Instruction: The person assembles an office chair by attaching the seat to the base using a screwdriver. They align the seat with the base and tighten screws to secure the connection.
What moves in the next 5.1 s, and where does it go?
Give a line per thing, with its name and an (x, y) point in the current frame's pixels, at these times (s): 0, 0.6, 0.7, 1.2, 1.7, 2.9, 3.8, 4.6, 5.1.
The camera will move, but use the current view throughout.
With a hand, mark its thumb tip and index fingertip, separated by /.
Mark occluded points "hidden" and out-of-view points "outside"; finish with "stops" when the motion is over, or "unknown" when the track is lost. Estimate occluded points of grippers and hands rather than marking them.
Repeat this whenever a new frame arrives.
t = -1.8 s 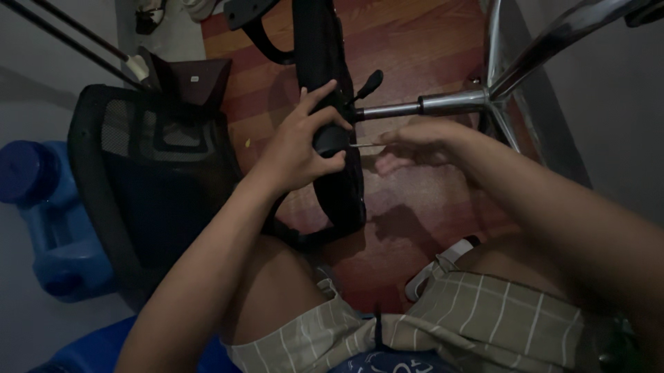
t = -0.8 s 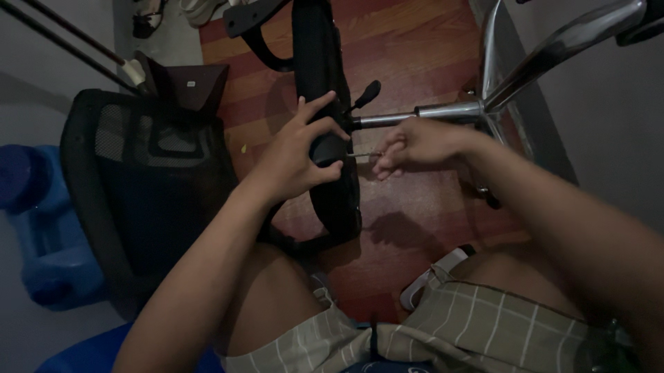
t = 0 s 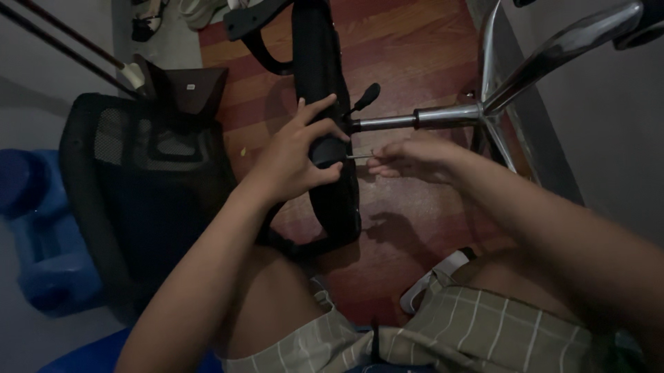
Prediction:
right hand: (382, 150)/(374, 153) (379, 150)/(371, 151) (379, 155)/(369, 151) (382, 169)/(377, 169) (379, 150)/(376, 156) (387, 166)/(378, 157) (383, 149)/(383, 155) (387, 161)/(384, 161) (394, 165)/(390, 160)

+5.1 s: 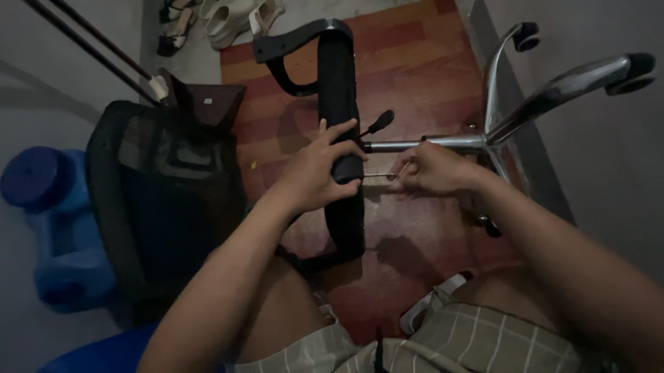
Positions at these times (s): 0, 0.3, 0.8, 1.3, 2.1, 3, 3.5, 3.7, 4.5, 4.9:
left hand: (357, 188)/(361, 161) (358, 186)/(363, 162) (359, 188)/(360, 160) (357, 186)/(355, 161) (360, 187)/(357, 159) (362, 187)/(361, 159) (362, 185)/(360, 158) (360, 186)/(358, 158) (362, 179)/(368, 139) (371, 163)/(370, 157)
right hand: (399, 183)/(395, 179) (402, 178)/(398, 174) (395, 169)/(391, 174) (395, 173)/(391, 171) (391, 176)/(392, 175) (398, 181)/(393, 181) (396, 187)/(390, 181) (396, 181)/(392, 178) (394, 172)/(393, 165) (400, 177)/(394, 172)

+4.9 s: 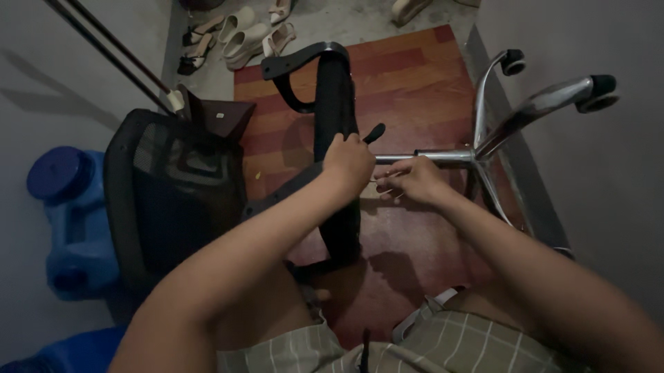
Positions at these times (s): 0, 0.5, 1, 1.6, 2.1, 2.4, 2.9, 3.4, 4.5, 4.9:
left hand: (361, 169)/(360, 164) (351, 186)/(352, 172) (351, 186)/(350, 173) (348, 193)/(350, 149) (347, 195)/(350, 153) (347, 195)/(351, 156) (344, 196)/(349, 160) stops
right hand: (386, 182)/(381, 178) (379, 184)/(374, 180) (384, 186)/(383, 178) (367, 183)/(367, 180) stops

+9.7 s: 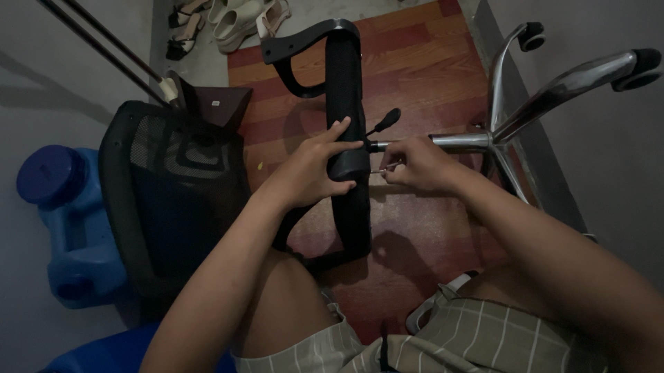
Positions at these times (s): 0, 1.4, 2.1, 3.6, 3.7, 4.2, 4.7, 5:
silver hex key: (387, 169) (545, 167) hidden (378, 48) (378, 55) stops
left hand: (353, 190)/(361, 147) (479, 195)/(492, 175) (479, 207)/(510, 194) (366, 62)/outside (365, 65)/outside (360, 66)/(332, 5) stops
right hand: (385, 176)/(386, 171) (558, 177)/(551, 177) (507, 198)/(513, 191) (387, 48)/(387, 51) (386, 56)/(389, 56) (383, 54)/(382, 56) stops

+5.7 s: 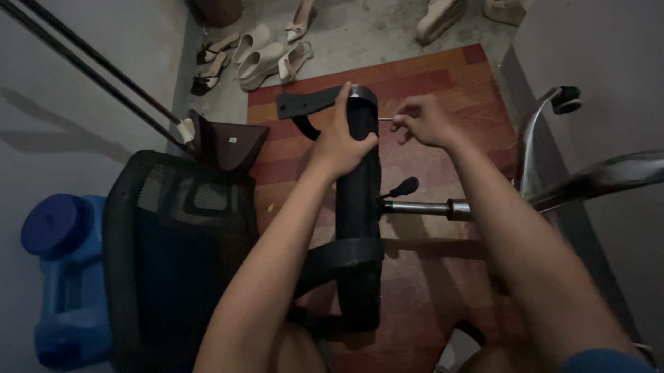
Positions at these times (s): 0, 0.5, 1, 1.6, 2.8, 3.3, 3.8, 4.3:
right hand: (392, 116)/(391, 119) (400, 111)/(395, 126) (399, 126)/(399, 133) (401, 128)/(402, 126) (402, 106)/(399, 122) (401, 111)/(398, 122) (410, 101)/(394, 115) (409, 131)/(406, 127)

